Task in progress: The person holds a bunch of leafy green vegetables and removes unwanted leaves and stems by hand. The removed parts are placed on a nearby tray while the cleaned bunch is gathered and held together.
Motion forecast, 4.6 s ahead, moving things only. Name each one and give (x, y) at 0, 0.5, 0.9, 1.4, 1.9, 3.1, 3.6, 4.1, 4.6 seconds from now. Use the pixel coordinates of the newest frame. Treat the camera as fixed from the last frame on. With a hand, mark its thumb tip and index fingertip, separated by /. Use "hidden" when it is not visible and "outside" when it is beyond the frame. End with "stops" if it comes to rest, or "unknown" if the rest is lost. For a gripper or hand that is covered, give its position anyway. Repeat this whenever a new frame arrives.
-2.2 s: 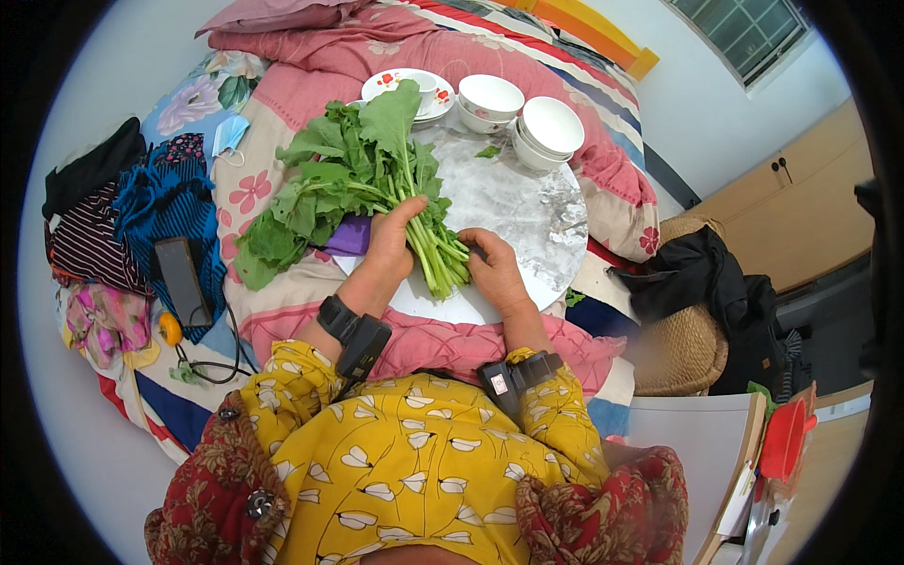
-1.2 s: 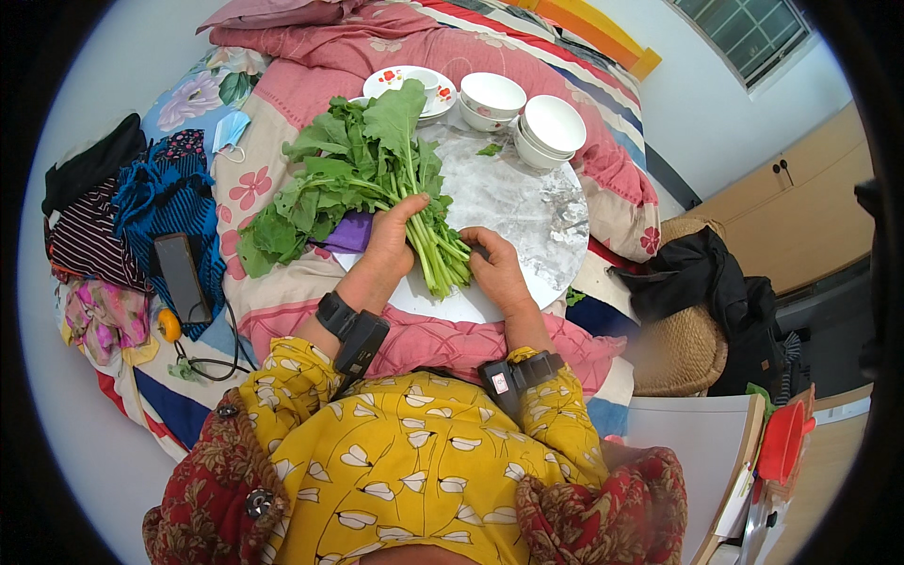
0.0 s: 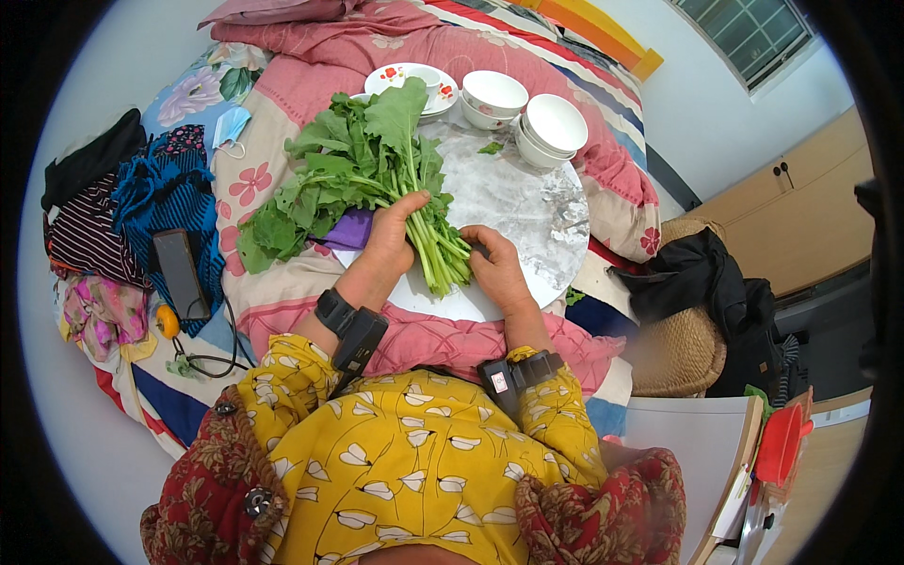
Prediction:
bunch of leafy green vegetables: (373, 178) (373, 178) (372, 177) (371, 177) (371, 176) (385, 177) (398, 177) (400, 181) (406, 179)
left hand: (421, 194)/(428, 192) (420, 194)/(427, 191) (420, 194)/(426, 191) (421, 192)/(427, 191) (421, 190)/(429, 190) (430, 196)/(440, 192) (442, 212)/(450, 196) (443, 211)/(451, 199) (447, 218)/(452, 200)
right hand: (475, 254)/(462, 236) (475, 254)/(462, 236) (476, 255)/(462, 235) (474, 253)/(462, 235) (474, 253)/(464, 234) (468, 246)/(466, 224) (467, 241)/(468, 224) (490, 227)/(485, 231) (489, 230)/(486, 224)

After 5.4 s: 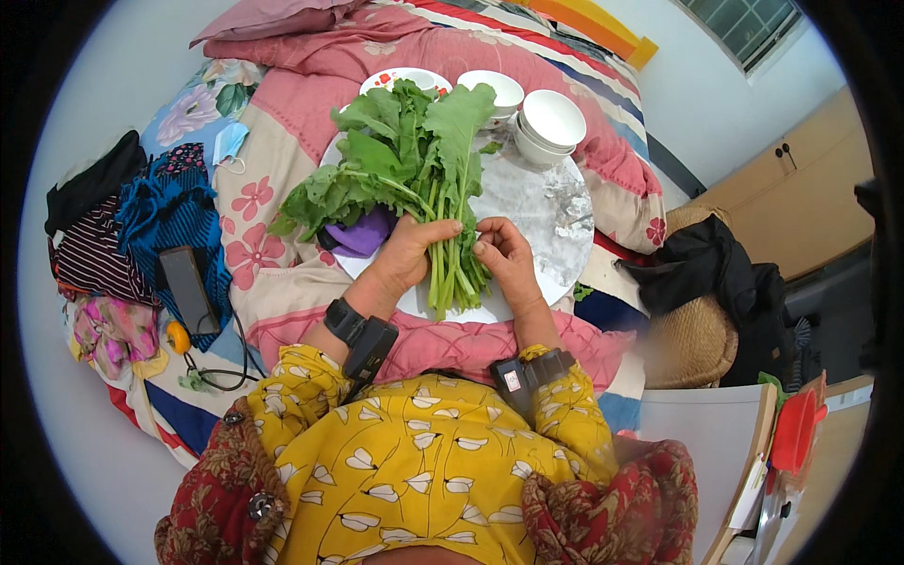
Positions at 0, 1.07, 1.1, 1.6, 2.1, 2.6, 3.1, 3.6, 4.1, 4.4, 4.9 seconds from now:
bunch of leafy green vegetables: (411, 184) (417, 172) (417, 172) (427, 174) (419, 182) stops
right hand: (473, 245)/(476, 230) (468, 243)/(479, 224) (467, 243)/(478, 225) (492, 235)/(486, 212) (455, 252)/(471, 221) (474, 241)/(474, 223) stops

